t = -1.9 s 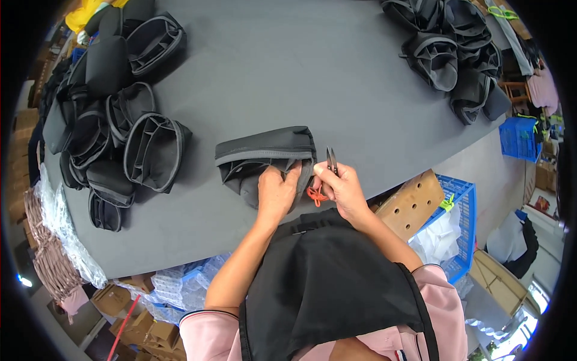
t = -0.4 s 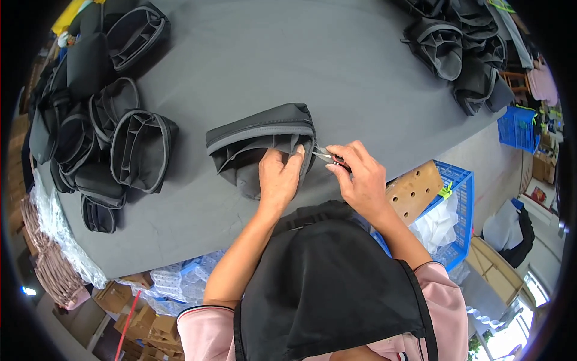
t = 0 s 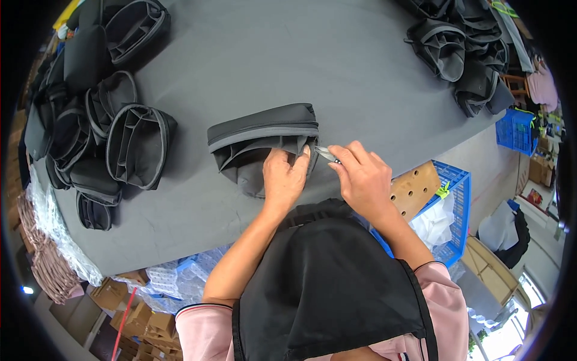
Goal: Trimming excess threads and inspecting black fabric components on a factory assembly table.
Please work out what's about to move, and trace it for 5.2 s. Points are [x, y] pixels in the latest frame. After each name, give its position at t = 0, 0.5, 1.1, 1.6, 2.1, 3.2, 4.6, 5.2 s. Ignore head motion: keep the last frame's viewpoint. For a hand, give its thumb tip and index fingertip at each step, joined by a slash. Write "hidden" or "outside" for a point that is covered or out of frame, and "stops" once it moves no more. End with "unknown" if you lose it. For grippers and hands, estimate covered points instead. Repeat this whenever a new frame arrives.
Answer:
black fabric organizer pouch: [261, 147] [263, 147] [265, 144] [266, 143] [269, 140] [263, 181] [264, 191] [269, 194]
black thread snips with red cord: [332, 157] [337, 159] [332, 175] [325, 173] [335, 156] [334, 193] [322, 196] [324, 195]
left hand: [305, 150]/[299, 151] [307, 150]/[298, 155] [311, 144]/[294, 157] [313, 142]/[296, 155] [311, 169]/[293, 150] [314, 205]/[298, 189] [292, 205]/[276, 222] [296, 212]/[281, 232]
right hand: [335, 164]/[335, 149] [337, 164]/[338, 152] [331, 181]/[332, 168] [328, 179]/[327, 165] [315, 163]/[311, 150] [330, 197]/[332, 181] [320, 204]/[314, 190] [329, 202]/[318, 188]

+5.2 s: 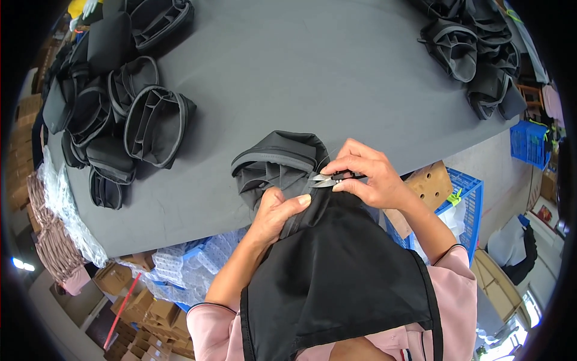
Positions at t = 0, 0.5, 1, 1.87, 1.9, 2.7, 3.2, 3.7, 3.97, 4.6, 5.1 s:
black fabric organizer pouch: [280, 176] [281, 175] [285, 148] [283, 170] [284, 170] [285, 171] [286, 172] [280, 165] [276, 168] stops
black thread snips with red cord: [334, 179] [341, 175] [334, 152] [337, 165] [338, 164] [337, 156] [330, 156] [335, 148] [328, 150] [334, 152] [329, 159]
left hand: [305, 196]/[289, 214] [303, 193]/[300, 206] [243, 117]/[273, 115] [306, 143]/[299, 147] [307, 143]/[300, 147] [307, 144]/[301, 145] [308, 144]/[301, 146] [319, 162]/[299, 158] [306, 168]/[294, 164] [308, 158]/[296, 164] [311, 156]/[299, 162]
right hand: [338, 187]/[328, 171] [342, 183]/[335, 168] [313, 154]/[327, 137] [330, 170]/[333, 155] [330, 168]/[333, 155] [334, 161]/[333, 150] [332, 159]/[332, 150] [322, 158]/[327, 153] [318, 157]/[322, 153] [324, 162]/[324, 154] [336, 163]/[333, 154]

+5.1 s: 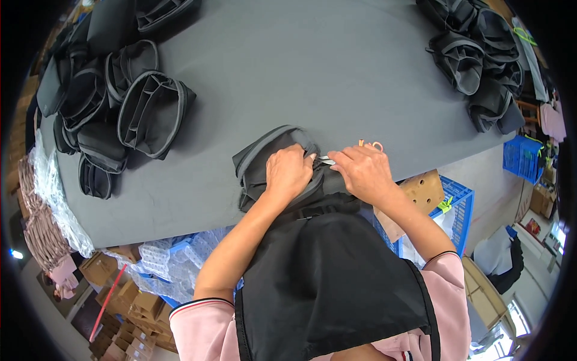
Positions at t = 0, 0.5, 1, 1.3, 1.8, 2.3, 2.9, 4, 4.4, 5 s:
black fabric organizer pouch: [278, 168] [277, 168] [278, 167] [276, 167] [267, 161] [270, 165] [290, 185] [286, 185] [286, 186] [294, 177]
black thread snips with red cord: [330, 161] [326, 160] [332, 147] [333, 141] [319, 147] [349, 160] [344, 177] [338, 183] [327, 196] [327, 194]
left hand: [311, 156]/[298, 161] [311, 157]/[298, 161] [313, 156]/[299, 162] [310, 165]/[299, 164] [312, 179]/[294, 169] [313, 177]/[300, 164] [326, 189]/[315, 181] [295, 160]/[302, 154] [295, 160]/[282, 178] [298, 155]/[287, 173]
right hand: [337, 165]/[334, 155] [336, 164]/[333, 159] [332, 153]/[332, 143] [318, 145]/[325, 134] [309, 150]/[312, 145] [336, 165]/[345, 149] [346, 183]/[347, 167] [335, 188]/[334, 175] [330, 201]/[328, 187] [332, 196]/[328, 189]

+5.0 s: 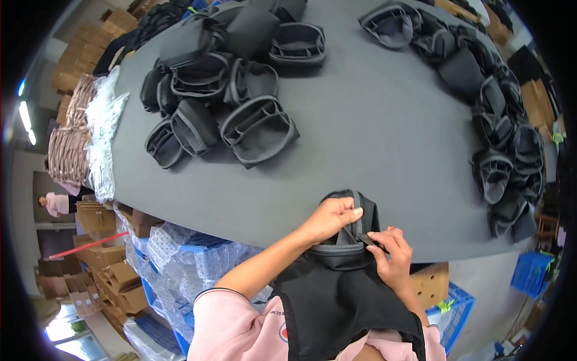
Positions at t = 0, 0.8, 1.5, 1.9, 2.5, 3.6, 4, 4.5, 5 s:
black fabric organizer pouch: [347, 227] [359, 200] [319, 94] stops
black fabric organizer pouch: [493, 175] [493, 175] [498, 170] [485, 167] [341, 174] [314, 184] stops
black thread snips with red cord: [372, 243] [407, 241] [495, 199] [476, 196] [388, 191] [360, 192] [368, 224] [359, 203] [357, 203]
left hand: [361, 210]/[348, 220] [363, 161]/[361, 172] [280, 123]/[281, 98] [340, 129]/[353, 108] [353, 208]/[349, 191] [338, 206]/[332, 194] [342, 204]/[337, 193] [342, 209]/[336, 195] [342, 210]/[337, 199]
right hand: [374, 246]/[375, 239] [388, 234]/[388, 232] [486, 192]/[486, 192] [468, 193]/[474, 195] [380, 187]/[377, 190] [352, 192]/[352, 189] [349, 231]/[352, 227] [361, 211]/[363, 197] [363, 211]/[361, 199]

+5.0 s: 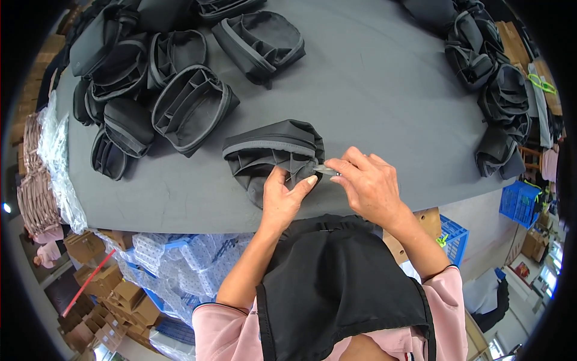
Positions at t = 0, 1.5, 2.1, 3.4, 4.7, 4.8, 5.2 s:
black fabric organizer pouch: [273, 161] [277, 160] [279, 161] [298, 193] [299, 180] [301, 181] [306, 181]
black thread snips with red cord: [330, 171] [330, 189] [327, 196] [350, 167] [349, 203] stops
left hand: [313, 179]/[304, 166] [308, 163]/[309, 164] [312, 161]/[306, 171] [314, 212]/[307, 198] [308, 196]/[312, 188] [309, 197]/[314, 189] [318, 197]/[321, 189]
right hand: [339, 178]/[334, 165] [332, 194]/[334, 184] [331, 201]/[330, 189] [335, 174]/[326, 179] [345, 208]/[348, 195] stops

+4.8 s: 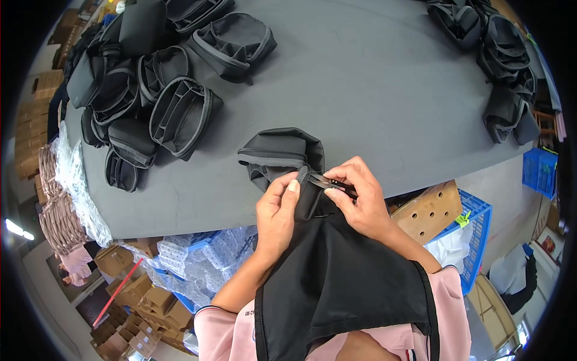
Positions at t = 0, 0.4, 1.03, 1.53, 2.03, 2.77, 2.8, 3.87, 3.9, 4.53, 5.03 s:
black fabric organizer pouch: [283, 168] [289, 168] [292, 166] [296, 165] [295, 165] [297, 161] [297, 159] [269, 148] [268, 148] [281, 172] [282, 173]
black thread snips with red cord: [332, 184] [330, 183] [341, 173] [362, 178] [344, 180] [352, 175] [356, 175] [338, 127] [341, 132] [335, 133] [341, 169]
left hand: [293, 183]/[300, 175] [302, 182]/[307, 174] [311, 189]/[313, 173] [321, 189]/[320, 169] [320, 189]/[319, 168] [324, 194]/[320, 159] [324, 193]/[319, 156] [313, 170]/[305, 144] [313, 166]/[304, 141] [322, 150]/[311, 153] [317, 151]/[309, 155]
right hand: [330, 190]/[331, 178] [327, 189]/[332, 176] [335, 177]/[336, 168] [350, 188]/[356, 173] [343, 186]/[344, 171] [350, 179]/[349, 168] [353, 178]/[352, 168] [321, 125]/[331, 120] [323, 130]/[335, 124] [324, 144]/[322, 142] [332, 170]/[333, 161]

